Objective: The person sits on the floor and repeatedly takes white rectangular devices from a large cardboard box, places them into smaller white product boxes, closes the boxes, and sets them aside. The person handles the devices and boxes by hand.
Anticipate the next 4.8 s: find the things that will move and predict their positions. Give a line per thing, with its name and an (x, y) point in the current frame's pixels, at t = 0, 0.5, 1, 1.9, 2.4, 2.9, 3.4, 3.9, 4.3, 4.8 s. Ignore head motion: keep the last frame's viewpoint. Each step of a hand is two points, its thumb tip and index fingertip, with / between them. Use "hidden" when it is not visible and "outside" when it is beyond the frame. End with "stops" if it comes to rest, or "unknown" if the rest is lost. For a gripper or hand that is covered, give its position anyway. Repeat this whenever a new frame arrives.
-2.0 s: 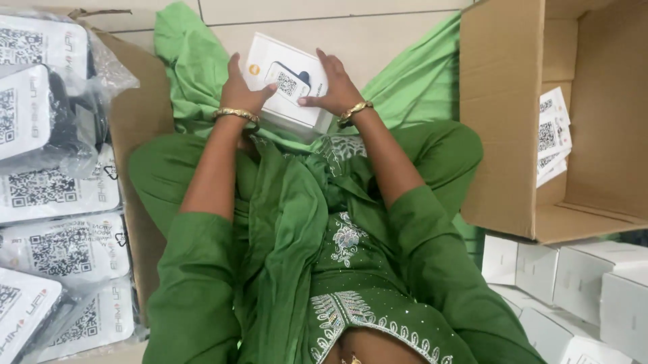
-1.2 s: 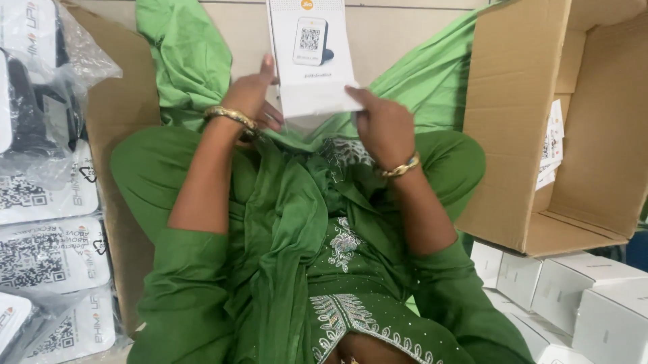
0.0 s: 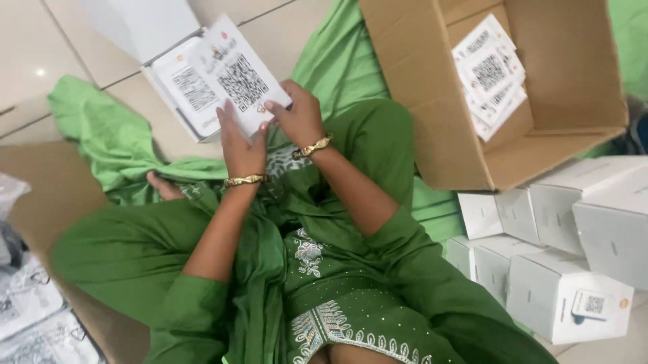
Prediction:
white JioVoiceBox product box: (184, 89) (184, 89) (203, 83) (194, 56) (194, 56) (194, 56) (194, 56) (194, 56) (223, 59) (239, 69)
white QR code card: (240, 79) (533, 60) (490, 67) stops
white QR code speaker device: (190, 89) (190, 89) (202, 81) (177, 121) outside outside outside stops
left hand: (268, 125)/(225, 99) (451, 88)/(464, 55) (228, 136)/(164, 93) (182, 127)/(78, 67) outside outside (110, 85)/(59, 50) (107, 12)/(143, 24) (181, 75)/outside (219, 91)/(173, 36)
right hand: (269, 104)/(274, 94) (546, 104)/(595, 94) (216, 61)/(224, 34) (163, 47)/(167, 26) (49, 228)/(31, 200) (118, 170)/(107, 145) outside outside (243, 40)/outside (255, 66)/(241, 9)

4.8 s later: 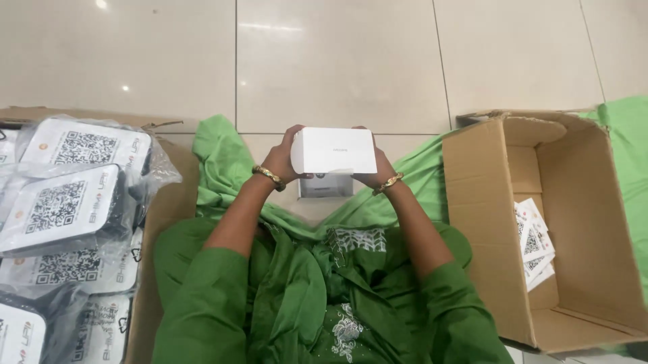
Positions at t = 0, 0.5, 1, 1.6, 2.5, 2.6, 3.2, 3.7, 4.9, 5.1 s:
white JioVoiceBox product box: (330, 162) (329, 164) (323, 173) (323, 152) (435, 151) (557, 225) outside outside hidden hidden
left hand: (312, 172)/(301, 127) (303, 161)/(301, 123) (285, 170)/(308, 139) (302, 188)/(296, 175) (369, 185)/(392, 150) (448, 221)/(495, 198) (501, 345)/(545, 345) (386, 225)/(396, 203) (253, 140)/(232, 118) (233, 142)/(216, 127)
right hand: (345, 164)/(354, 128) (349, 165)/(357, 131) (342, 175)/(347, 150) (337, 198)/(339, 175) (411, 209)/(448, 175) (493, 258)/(573, 249) outside (525, 277)/(564, 268) (153, 183)/(131, 165) (189, 172)/(180, 154)

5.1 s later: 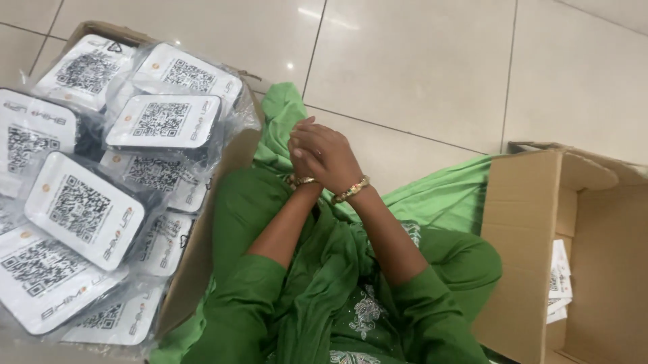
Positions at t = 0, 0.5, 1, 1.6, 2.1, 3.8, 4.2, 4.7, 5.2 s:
white JioVoiceBox product box: hidden hidden hidden (551, 80) (445, 147) (430, 187) (430, 187) (421, 198) (411, 191)
large empty cardboard box: hidden hidden hidden outside outside (449, 62) (371, 93) (267, 129) (186, 149)
left hand: (322, 137)/(312, 119) (311, 124)/(272, 97) (384, 170)/(372, 135) (343, 205)/(347, 180) (347, 219)/(349, 199) (354, 62)/(339, 28) (353, 148)/(339, 120) (169, 140)/(163, 130) (99, 169)/(92, 154)
right hand: (298, 154)/(294, 136) (331, 163)/(333, 141) (440, 164)/(455, 150) (499, 105)/(538, 87) (413, 171)/(448, 151) (415, 112)/(431, 101) (310, 174)/(296, 155) (404, 216)/(418, 196) (389, 218)/(409, 189)

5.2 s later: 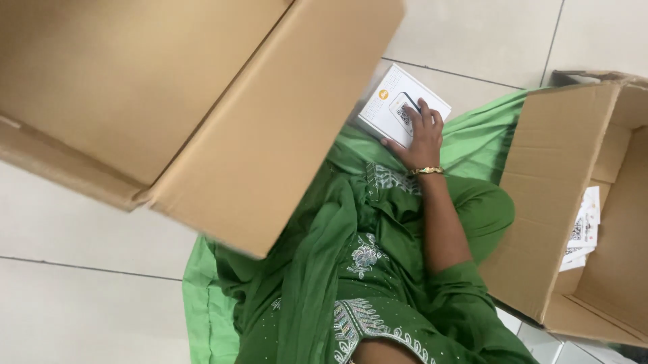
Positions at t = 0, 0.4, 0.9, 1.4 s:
large empty cardboard box: (152, 86) (94, 137) (108, 135) (88, 153)
left hand: (63, 116)/(50, 100) (135, 178)/(120, 162) (152, 199)/(97, 177) (132, 239)/(99, 243)
right hand: (384, 144)/(406, 109) (381, 142)/(404, 104) (379, 138)/(408, 90) (371, 154)/(397, 105)

